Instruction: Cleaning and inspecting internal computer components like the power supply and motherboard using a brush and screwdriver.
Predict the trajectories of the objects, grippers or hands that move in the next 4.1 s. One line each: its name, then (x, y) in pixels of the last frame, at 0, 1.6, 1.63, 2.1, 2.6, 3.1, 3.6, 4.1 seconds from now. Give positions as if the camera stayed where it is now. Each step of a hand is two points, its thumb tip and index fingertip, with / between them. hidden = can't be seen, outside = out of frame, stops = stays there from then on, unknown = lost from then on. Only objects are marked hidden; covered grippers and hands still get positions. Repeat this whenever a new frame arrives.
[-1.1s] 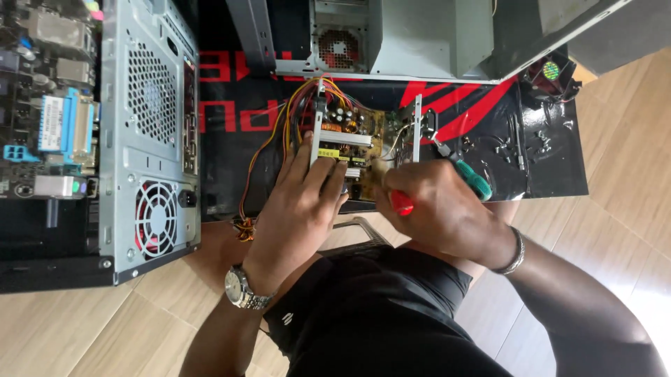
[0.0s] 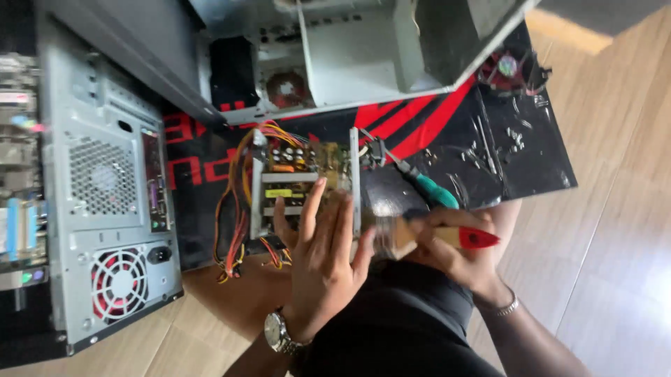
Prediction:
wooden paintbrush with red tip: (432, 237) (433, 105) stops
open power supply unit with wires: (304, 188) (290, 205) (290, 205) (290, 205) (290, 205) (294, 198) (307, 193) (312, 193)
right hand: (407, 244)/(409, 227) (423, 232)/(460, 258) unknown

